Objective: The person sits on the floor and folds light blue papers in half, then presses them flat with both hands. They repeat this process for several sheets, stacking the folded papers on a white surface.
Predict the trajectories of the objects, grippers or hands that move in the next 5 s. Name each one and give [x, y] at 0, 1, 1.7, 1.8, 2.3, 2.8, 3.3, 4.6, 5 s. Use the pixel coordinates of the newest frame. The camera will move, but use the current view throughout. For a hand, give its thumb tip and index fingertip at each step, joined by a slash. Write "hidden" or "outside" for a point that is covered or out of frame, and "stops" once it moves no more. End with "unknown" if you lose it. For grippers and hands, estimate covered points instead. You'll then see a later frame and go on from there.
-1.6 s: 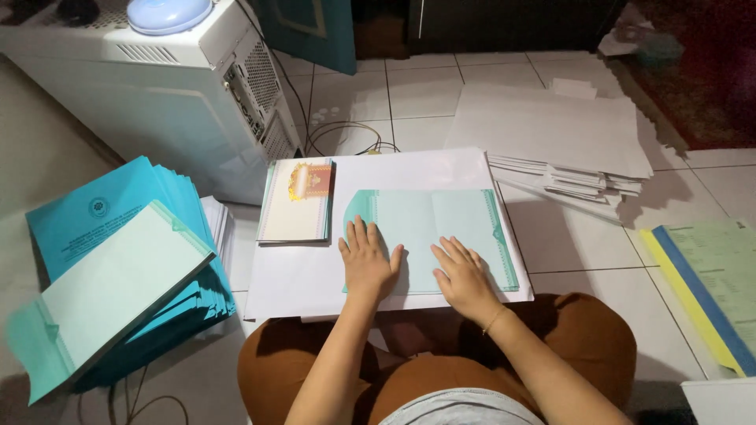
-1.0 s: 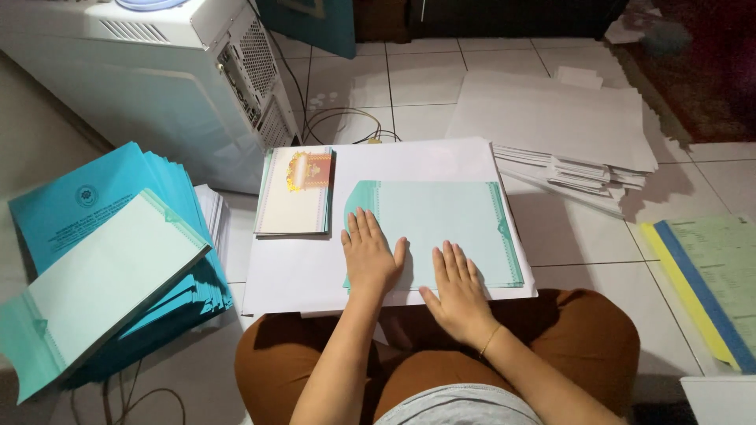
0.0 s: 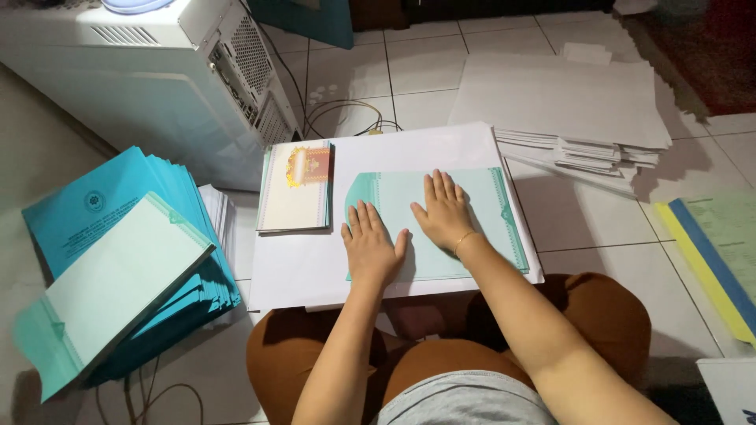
left hand: [408, 230]/[370, 208] [409, 229]/[371, 207] [407, 228]/[370, 206] [404, 226]/[371, 207] [392, 227]/[371, 205] [392, 227]/[370, 205] [409, 235]/[371, 207] [416, 235]/[387, 205] [407, 200]/[379, 174]
right hand: [411, 204]/[428, 178] [422, 274]/[443, 237] [421, 278]/[438, 241] [415, 250]/[434, 218] [421, 276]/[437, 238] [408, 203]/[430, 179] [453, 245]/[494, 212] stops

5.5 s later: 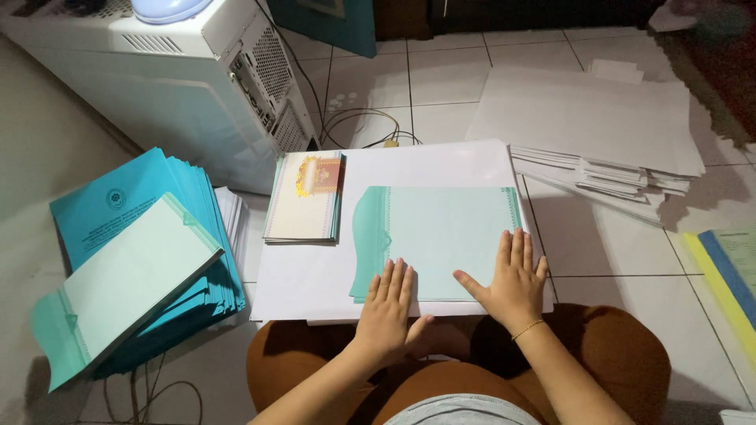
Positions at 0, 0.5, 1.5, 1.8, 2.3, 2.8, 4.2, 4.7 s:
white work board: [398, 228] [398, 228] [398, 228] [398, 228] [398, 228] [403, 232] [412, 248] [412, 248]
left hand: [432, 317]/[410, 269] [414, 208]/[380, 187] [435, 311]/[415, 262] [414, 210]/[385, 185] [385, 293]/[364, 263] [297, 274]/[266, 269] [473, 319]/[442, 272] [461, 298]/[435, 254]
right hand: [456, 274]/[509, 231] [454, 273]/[506, 235] [454, 273]/[505, 234] [456, 274]/[506, 236] [456, 274]/[507, 238] [457, 279]/[509, 240] [474, 304]/[528, 261] [475, 304]/[528, 261]

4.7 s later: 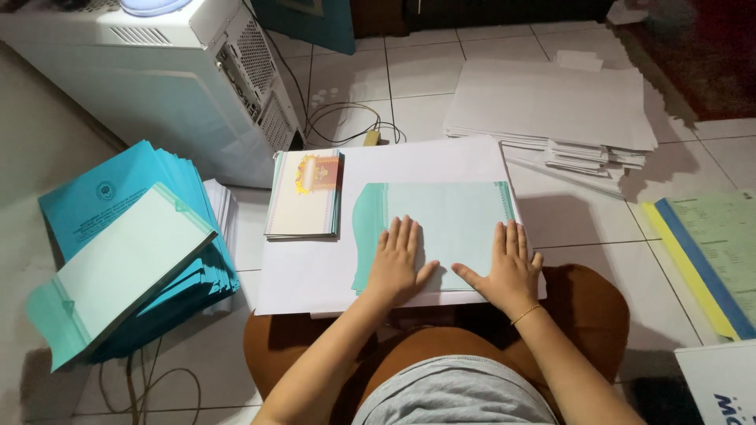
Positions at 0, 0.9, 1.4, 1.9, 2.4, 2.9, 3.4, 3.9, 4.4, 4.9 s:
left hand: [440, 262]/[415, 226] [417, 237]/[395, 205] [410, 235]/[381, 214] [409, 234]/[379, 213] unknown
right hand: [453, 266]/[499, 226] [453, 264]/[498, 227] [425, 255]/[442, 226] [426, 268]/[437, 237] [421, 227]/[433, 201] [416, 204]/[432, 182] [480, 268]/[496, 240] [428, 267]/[440, 231] stops

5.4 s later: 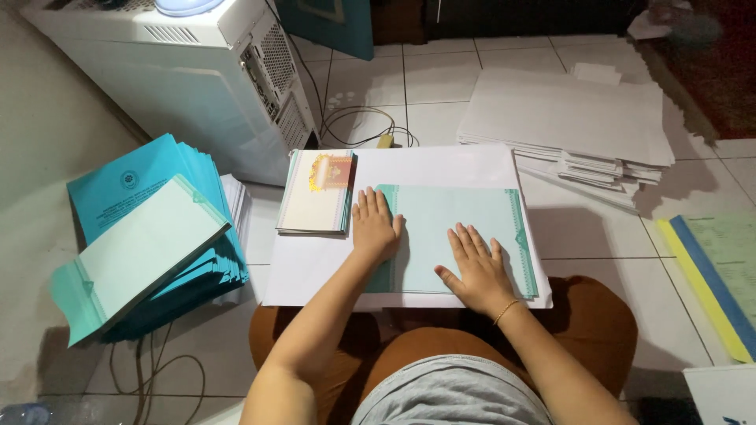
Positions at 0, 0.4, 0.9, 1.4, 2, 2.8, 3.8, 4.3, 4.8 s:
light blue folding card with teal edges and cream cover: [315, 191] [315, 191] [315, 191] [326, 204] [338, 200] [437, 216] [458, 240] [454, 237] [450, 235]
left hand: [402, 217]/[379, 193] [406, 266]/[391, 236] [328, 239]/[307, 214] [345, 284]/[319, 265] [343, 265]/[344, 254] [391, 261]/[393, 242] [411, 284]/[412, 265] [401, 269]/[378, 253] [420, 260]/[413, 236]
right hand: [435, 267]/[449, 234] [441, 266]/[449, 236] [354, 247]/[350, 212] [363, 249]/[355, 247] [369, 233]/[365, 224] [485, 274]/[491, 262] [519, 278]/[531, 273] [520, 278]/[532, 271] [510, 277]/[528, 268]

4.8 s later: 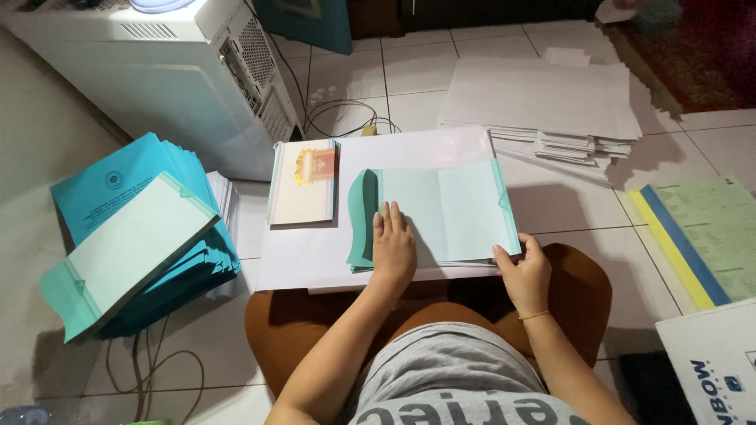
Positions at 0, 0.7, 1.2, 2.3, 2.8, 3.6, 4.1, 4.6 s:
left hand: [410, 241]/[402, 218] [427, 228]/[394, 200] [414, 226]/[395, 197] [414, 227]/[396, 200] [414, 228]/[396, 200] [414, 222]/[395, 198] [414, 223]/[385, 198] [415, 222]/[383, 199]
right hand: [496, 249]/[513, 239] [437, 240]/[437, 214] [427, 241]/[434, 208] [417, 187]/[431, 163] [485, 251]/[501, 220] [429, 253]/[432, 223] [421, 194]/[435, 172] [417, 190]/[432, 169]

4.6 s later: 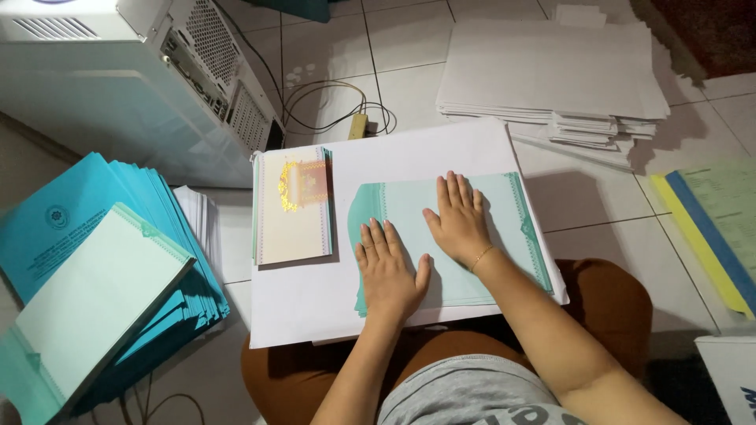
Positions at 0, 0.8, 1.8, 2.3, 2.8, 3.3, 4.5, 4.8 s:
left hand: [427, 255]/[386, 226] [427, 256]/[385, 226] [428, 257]/[386, 226] [427, 257]/[386, 227] [426, 254]/[385, 225] [428, 253]/[384, 223] [442, 292]/[411, 244] [427, 242]/[398, 203]
right hand: [424, 209]/[440, 181] [461, 276]/[476, 242] [428, 209]/[441, 181] [428, 229]/[441, 197] [474, 272]/[486, 236] [453, 267]/[462, 230] stops

